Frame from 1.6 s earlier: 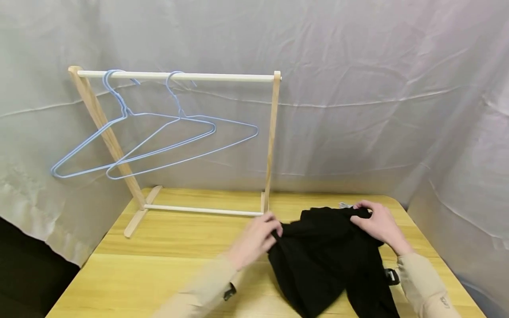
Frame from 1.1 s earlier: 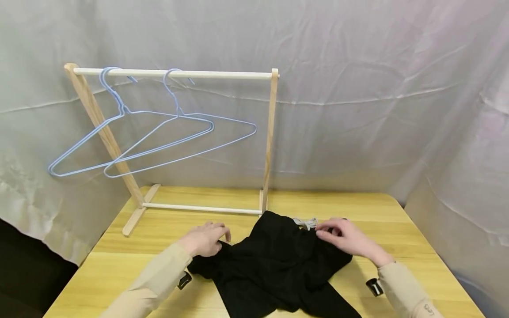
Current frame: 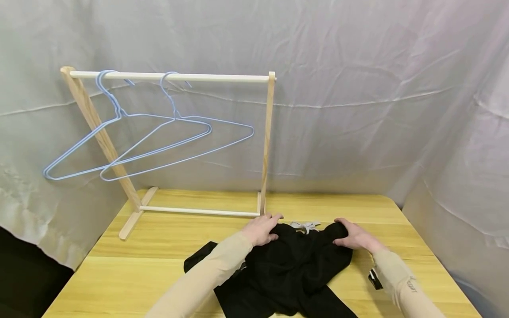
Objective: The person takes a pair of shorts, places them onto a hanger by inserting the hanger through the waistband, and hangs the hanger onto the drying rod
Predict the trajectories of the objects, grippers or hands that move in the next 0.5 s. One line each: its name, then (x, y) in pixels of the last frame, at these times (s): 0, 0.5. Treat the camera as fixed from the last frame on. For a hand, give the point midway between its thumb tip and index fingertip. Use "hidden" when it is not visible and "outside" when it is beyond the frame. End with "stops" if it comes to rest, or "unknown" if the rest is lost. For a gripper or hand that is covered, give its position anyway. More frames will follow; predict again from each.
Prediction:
black shorts with white drawstring: (285, 268) (281, 250)
left hand: (282, 228) (264, 202)
right hand: (336, 230) (341, 195)

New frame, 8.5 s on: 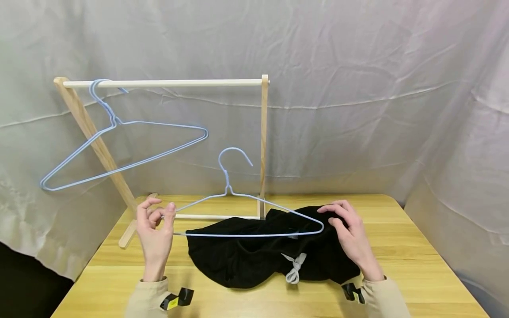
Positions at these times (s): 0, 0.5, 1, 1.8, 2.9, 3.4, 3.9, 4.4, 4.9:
light blue wire hanger: (231, 210) (240, 211) (247, 213) (265, 221) (291, 231) (306, 221) (321, 217) stops
left hand: (169, 203) (180, 206) (188, 206) (209, 210) (234, 214) (219, 213) (259, 236) (262, 253) (256, 259)
right hand: (328, 215) (328, 214) (329, 212) (325, 212) (296, 220) (313, 214) (333, 208) stops

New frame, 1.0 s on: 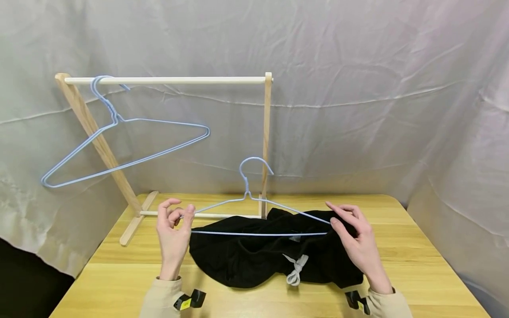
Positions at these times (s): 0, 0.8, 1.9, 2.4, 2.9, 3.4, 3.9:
light blue wire hanger: (249, 212) (266, 221) (293, 232) (308, 222) (323, 217) stops
left hand: (190, 204) (211, 209) (236, 213) (220, 212) (261, 236) (263, 253) (257, 259)
right hand: (332, 213) (327, 212) (298, 221) (315, 214) (336, 209) stops

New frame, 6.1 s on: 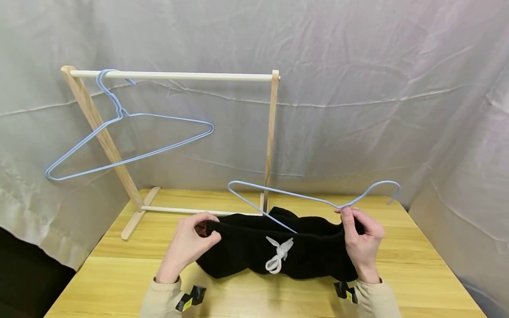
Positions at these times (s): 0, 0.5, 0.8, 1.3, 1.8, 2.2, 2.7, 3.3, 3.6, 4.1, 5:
black shorts with white drawstring: (278, 246) (276, 244) (277, 242) (279, 244) (282, 248) (277, 250) (276, 252) (276, 252) (276, 251) (276, 251) (263, 225)
light blue wire hanger: (324, 220) (318, 222) (316, 225) (315, 227) (300, 234) (290, 236) (288, 237) (284, 230) (279, 227) (278, 227) (262, 187)
left hand: (220, 231) (213, 214) (210, 206) (212, 207) (229, 214) (243, 216) (256, 224) (246, 218) (242, 216) (242, 215) (243, 176)
right hand: (343, 212) (335, 214) (331, 215) (326, 218) (306, 224) (295, 227) (293, 227) (301, 223) (303, 222) (304, 221) (297, 175)

